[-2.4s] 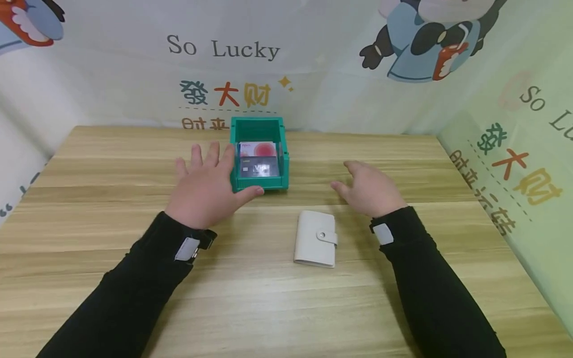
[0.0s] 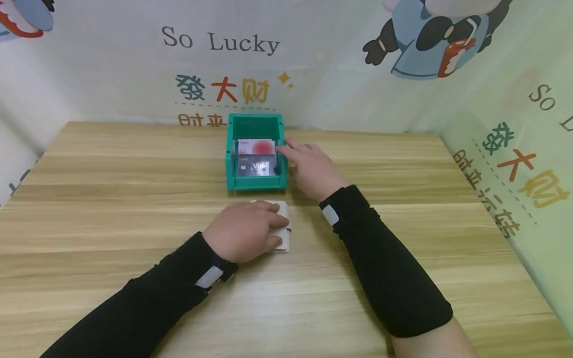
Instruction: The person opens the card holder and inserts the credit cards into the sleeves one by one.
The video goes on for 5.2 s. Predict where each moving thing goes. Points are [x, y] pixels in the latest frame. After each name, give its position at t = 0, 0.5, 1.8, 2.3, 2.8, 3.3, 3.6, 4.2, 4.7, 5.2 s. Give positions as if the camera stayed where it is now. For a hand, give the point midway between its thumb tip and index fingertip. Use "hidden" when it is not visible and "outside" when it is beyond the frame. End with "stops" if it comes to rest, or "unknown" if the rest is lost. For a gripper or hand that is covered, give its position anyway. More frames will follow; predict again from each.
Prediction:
green plastic bin: [256, 153] [276, 152] [339, 157] [351, 160] [355, 160] [357, 161] stops
black VIP card: [256, 165] [276, 165] [326, 164] [336, 166] [339, 165] [340, 166] [340, 167] [343, 169] stops
left hand: [278, 230] [279, 229] [278, 229] [278, 228] [278, 228] [280, 229] [280, 232] [275, 224] [266, 214] [270, 212]
right hand: [276, 159] [290, 164] [325, 174] [330, 176] [332, 178] [332, 176] [333, 176] [336, 181] [302, 177] [269, 213]

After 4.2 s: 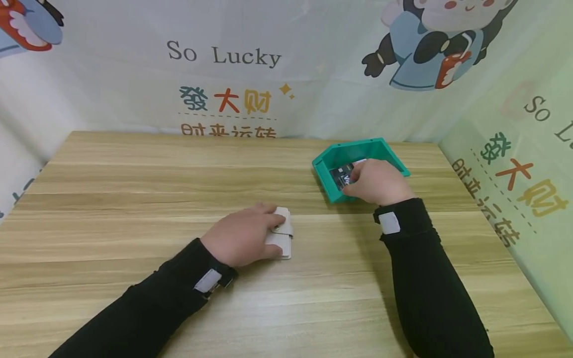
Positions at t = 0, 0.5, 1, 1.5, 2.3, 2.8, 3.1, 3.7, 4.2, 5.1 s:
left hand: [276, 232] [267, 222] [271, 220] unknown
right hand: [337, 189] [303, 185] [271, 221] [269, 224] [270, 222] [271, 222] [271, 222] [286, 220] [292, 224] [291, 225]

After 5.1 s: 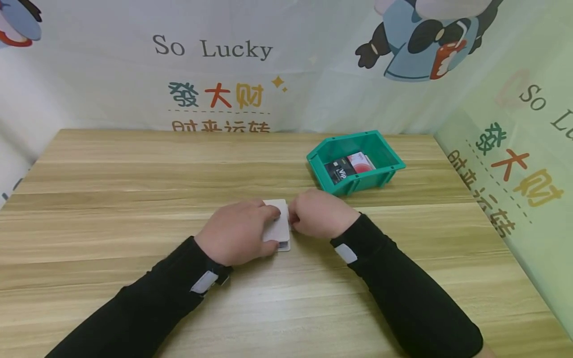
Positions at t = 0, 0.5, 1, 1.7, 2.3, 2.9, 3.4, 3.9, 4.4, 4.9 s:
white card holder: [272, 226] [273, 225] [271, 225] [262, 220] [258, 220] stops
left hand: [272, 228] [275, 224] [266, 218] [236, 206] [258, 218] [267, 220] [268, 218] [272, 214] [274, 217] [266, 210]

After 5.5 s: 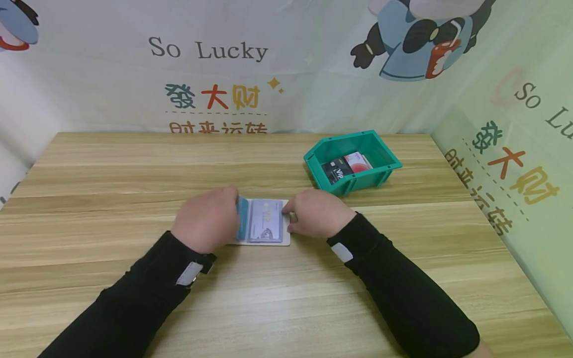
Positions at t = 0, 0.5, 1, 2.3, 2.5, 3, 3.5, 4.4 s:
left hand: [232, 208] [245, 219] [261, 223] [268, 221] [267, 221] [269, 220] [268, 220] [239, 203]

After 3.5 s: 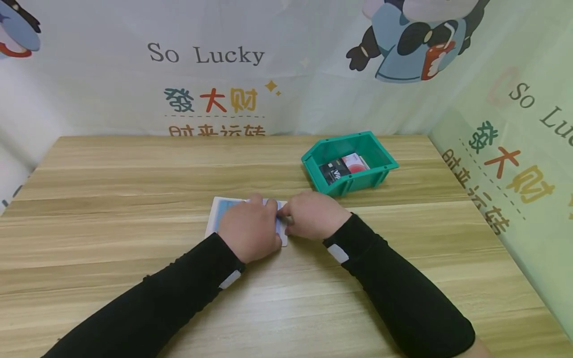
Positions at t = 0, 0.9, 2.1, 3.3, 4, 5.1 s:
black VIP card: [335, 171] [335, 171] hidden [335, 177] hidden [341, 156]
left hand: [266, 221] [237, 204] [236, 210] [240, 208] [242, 207] [245, 206]
right hand: [277, 221] [276, 218] [308, 182] [331, 177] [326, 177] [336, 158]

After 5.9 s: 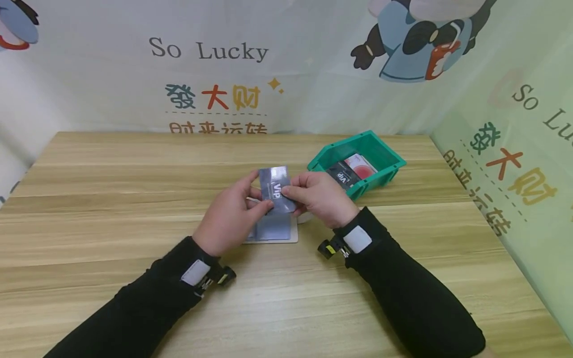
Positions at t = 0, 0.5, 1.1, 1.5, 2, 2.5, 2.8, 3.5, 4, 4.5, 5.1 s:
black VIP card: [278, 190] [254, 198] [246, 208] [246, 212] [245, 214] [247, 217] [253, 216] [258, 216] [268, 217] [273, 219] [274, 219]
left hand: [261, 185] [243, 185] [238, 193] [238, 197] [237, 199] [240, 201] [244, 203] [248, 205] [253, 208] [259, 211] [262, 215]
right hand: [277, 192] [276, 202] [279, 210] stops

